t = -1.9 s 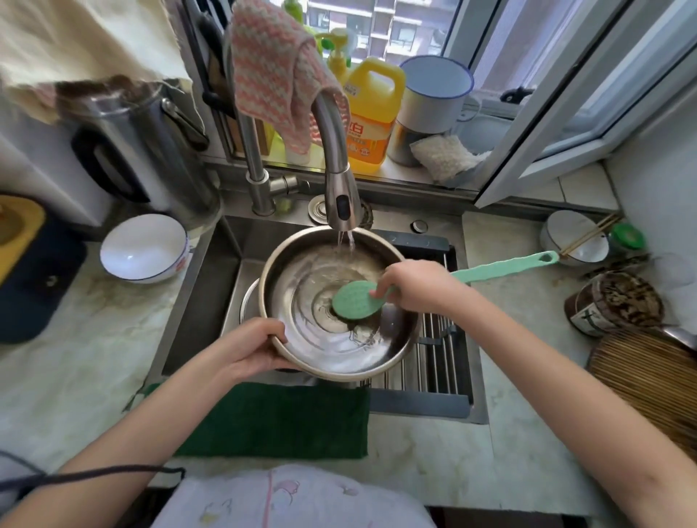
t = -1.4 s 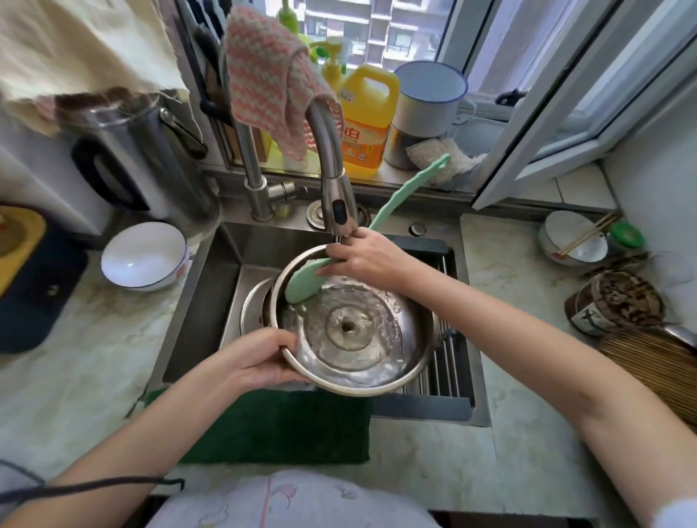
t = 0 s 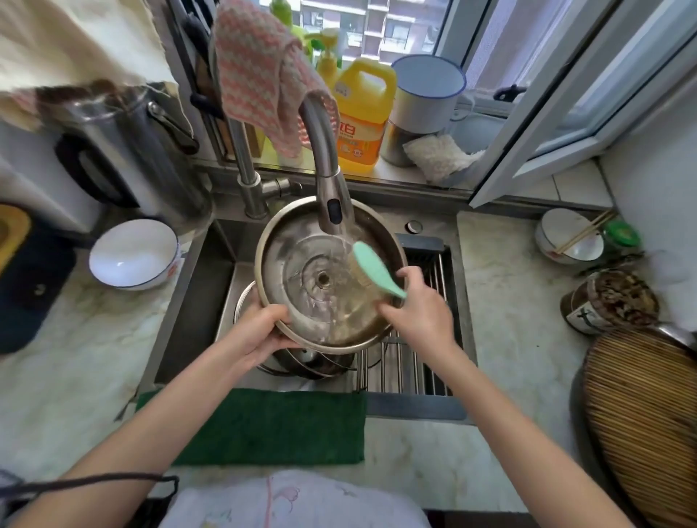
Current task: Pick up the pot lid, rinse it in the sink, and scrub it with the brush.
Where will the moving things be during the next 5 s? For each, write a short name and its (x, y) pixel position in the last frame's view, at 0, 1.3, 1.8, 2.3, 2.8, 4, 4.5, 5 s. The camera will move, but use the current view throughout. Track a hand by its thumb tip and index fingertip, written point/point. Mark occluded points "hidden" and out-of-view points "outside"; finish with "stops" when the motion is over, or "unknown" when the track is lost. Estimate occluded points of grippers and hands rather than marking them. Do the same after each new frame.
stainless steel pot lid: (330, 275) (391, 288) (405, 286) (364, 294) (386, 264) (447, 266) (370, 295) (351, 300)
green long-handled scrub brush: (412, 305) (468, 292) (474, 296) (424, 337) (448, 307) (478, 288) (488, 278) (430, 272)
left hand: (292, 320)/(285, 280) (357, 266)/(376, 240) (366, 282)/(375, 250) (321, 274)/(299, 234) (310, 263)/(287, 219) (459, 299)/(465, 286) (320, 275)/(346, 283) (300, 269)/(319, 286)
right hand: (377, 302)/(395, 274) (456, 278)/(449, 282) (467, 283)/(463, 285) (412, 328)/(415, 323) (439, 294)/(438, 294) (447, 238)/(466, 212) (475, 267)/(479, 254) (384, 240)/(377, 236)

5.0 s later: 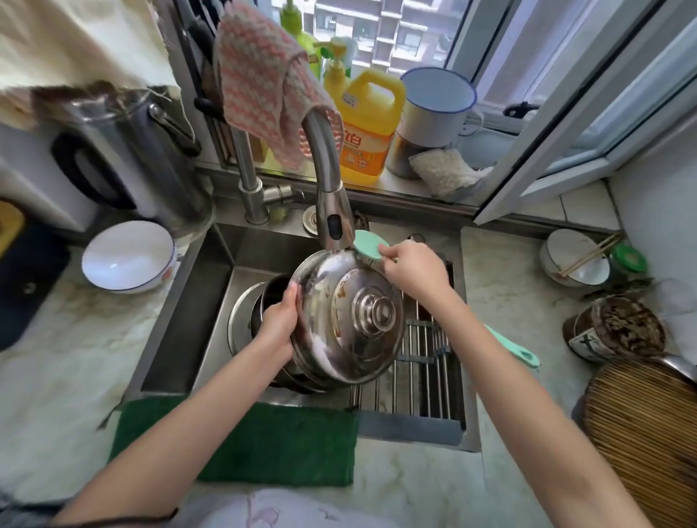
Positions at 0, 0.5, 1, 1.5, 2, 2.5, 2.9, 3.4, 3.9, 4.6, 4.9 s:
stainless steel pot lid: (347, 316) (349, 325) (347, 320) (354, 328) (357, 335) (365, 334) (356, 340) (349, 336) (352, 325) stops
green long-handled scrub brush: (430, 292) (424, 284) (424, 282) (407, 281) (396, 267) (389, 254) (387, 258) (395, 245) (435, 235) (369, 261) (365, 267)
left hand: (297, 282)/(315, 299) (307, 278)/(322, 297) (305, 278)/(321, 297) (305, 282)/(321, 303) (308, 289)/(326, 311) (314, 286)/(329, 314) (310, 283)/(326, 313) (307, 282)/(319, 304) (306, 274)/(321, 295) (299, 283)/(311, 289) (289, 281)/(312, 298)
right hand: (384, 256)/(378, 251) (358, 270)/(341, 262) (377, 261)/(368, 257) (378, 274)/(362, 260) (374, 275)/(352, 271) (363, 265)/(341, 261) (362, 264)/(337, 263) (365, 251)/(336, 254) (387, 237)/(358, 232) (348, 271)/(322, 274) (338, 279)/(306, 285)

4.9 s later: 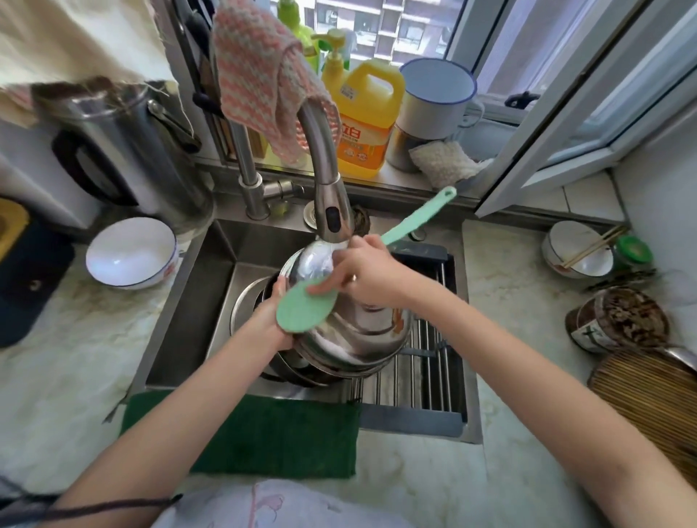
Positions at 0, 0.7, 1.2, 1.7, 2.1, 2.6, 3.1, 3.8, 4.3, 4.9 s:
stainless steel pot lid: (351, 316) (292, 277) (288, 276) (293, 278) (297, 290) (305, 297) (322, 322) (350, 324) (300, 284) (301, 301)
green long-handled scrub brush: (365, 259) (376, 323) (364, 322) (367, 306) (390, 289) (375, 260) (388, 288) (415, 287) (413, 315) (391, 269)
left hand: (290, 275)/(312, 291) (241, 292)/(283, 293) (232, 293)/(276, 294) (234, 289)/(273, 292) (235, 298)/(281, 301) (240, 284)/(280, 297) (263, 283)/(291, 298) (291, 276)/(319, 304) (237, 272)/(274, 288) (240, 278)/(273, 299)
right hand: (338, 271)/(305, 278) (353, 304)/(343, 282) (335, 307)/(323, 286) (354, 302)/(344, 278) (382, 283)/(375, 266) (367, 259)/(356, 243) (333, 270)/(316, 254) (353, 256)/(339, 243) (381, 293)/(369, 269) (385, 264)/(380, 248)

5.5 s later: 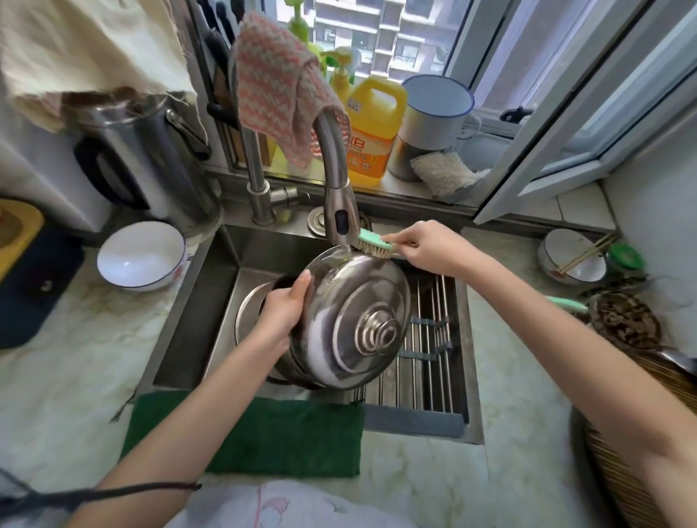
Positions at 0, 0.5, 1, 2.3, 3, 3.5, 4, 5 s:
stainless steel pot lid: (351, 319) (371, 327) (354, 335) (357, 336) (383, 307) (391, 314) (411, 284) (410, 287)
green long-handled scrub brush: (457, 269) (454, 279) (403, 300) (427, 292) (460, 303) (454, 336) (450, 336) (439, 342)
left hand: (308, 271)/(319, 292) (338, 272)/(350, 297) (314, 294)/(327, 315) (308, 282)/(326, 303) (317, 267)/(341, 293) (338, 258)/(354, 282) (352, 279)/(344, 264) (351, 260)/(355, 250)
right hand: (394, 244)/(379, 236) (384, 255)/(371, 246) (343, 252)/(354, 256) (354, 280)/(345, 272) (432, 258)/(450, 285) (453, 293)/(441, 299) (473, 278)/(447, 282) (471, 296)/(450, 287)

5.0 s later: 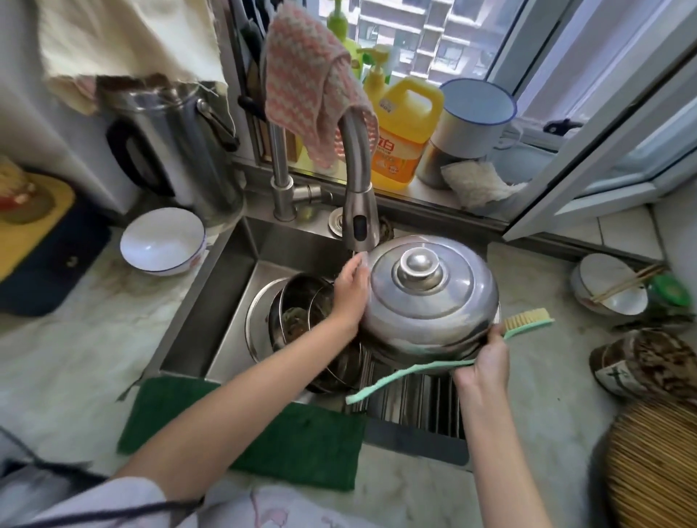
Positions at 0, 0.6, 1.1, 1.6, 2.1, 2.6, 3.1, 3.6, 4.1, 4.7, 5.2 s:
stainless steel pot lid: (427, 302) (409, 304) (399, 284) (414, 291) (372, 320) (363, 330) (387, 333) (408, 319) (417, 285) (446, 281) (437, 316)
green long-handled scrub brush: (452, 363) (445, 365) (415, 338) (444, 343) (404, 333) (390, 341) (442, 359) (459, 381) (446, 338) (485, 331) (439, 371)
left hand: (368, 267)/(372, 256) (345, 261)/(355, 260) (348, 255)/(351, 253) (391, 312)/(386, 279) (363, 246)/(365, 251) (367, 269)/(374, 273) (364, 258)/(373, 268) (352, 259)/(357, 262) (349, 266)/(352, 258) (370, 321)/(377, 312) (400, 304)/(396, 317)
right hand: (492, 318)/(470, 306) (479, 311)/(457, 303) (453, 307)/(440, 298) (474, 297)/(456, 291) (397, 276)/(384, 278) (385, 292)/(377, 296) (440, 298)/(423, 300) (472, 327)/(457, 316) (480, 305)/(463, 294) (507, 274)/(495, 282) (421, 360)/(421, 356)

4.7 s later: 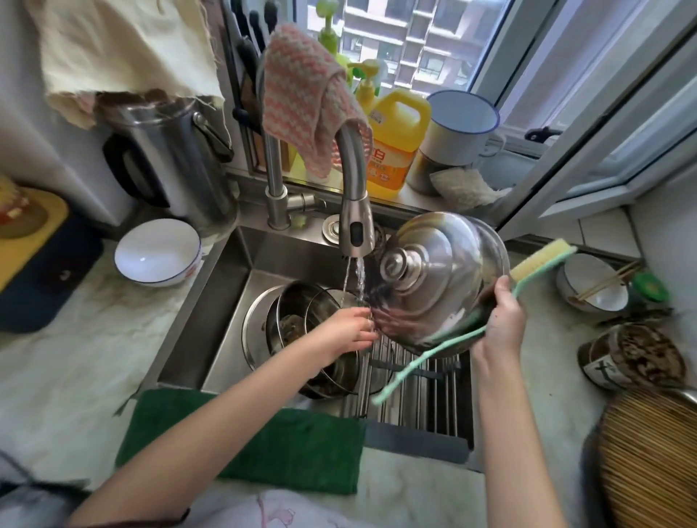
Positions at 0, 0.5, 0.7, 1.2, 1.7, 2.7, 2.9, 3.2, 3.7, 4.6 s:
stainless steel pot lid: (440, 283) (433, 317) (408, 326) (348, 302) (337, 283) (358, 322) (352, 330) (333, 324) (316, 295) (332, 274)
green long-handled scrub brush: (479, 330) (438, 370) (402, 378) (441, 313) (365, 357) (409, 269) (411, 263) (443, 289) (377, 312) (432, 342)
left hand: (368, 324)/(374, 316) (398, 307)/(393, 319) (362, 342)/(368, 343) (303, 322)/(297, 278) (296, 309)/(279, 257) (304, 348)/(306, 294) (296, 351)/(304, 303) (285, 346)/(291, 293) (275, 329)/(261, 268) (288, 329)/(266, 266)
right hand: (498, 275)/(487, 282) (419, 359)/(420, 357) (402, 379)/(397, 374) (400, 299)/(407, 275) (349, 352)/(332, 343) (369, 279)/(352, 269) (374, 282)/(352, 272) (393, 294)/(369, 286) (376, 317)/(360, 303) (403, 299)/(418, 287)

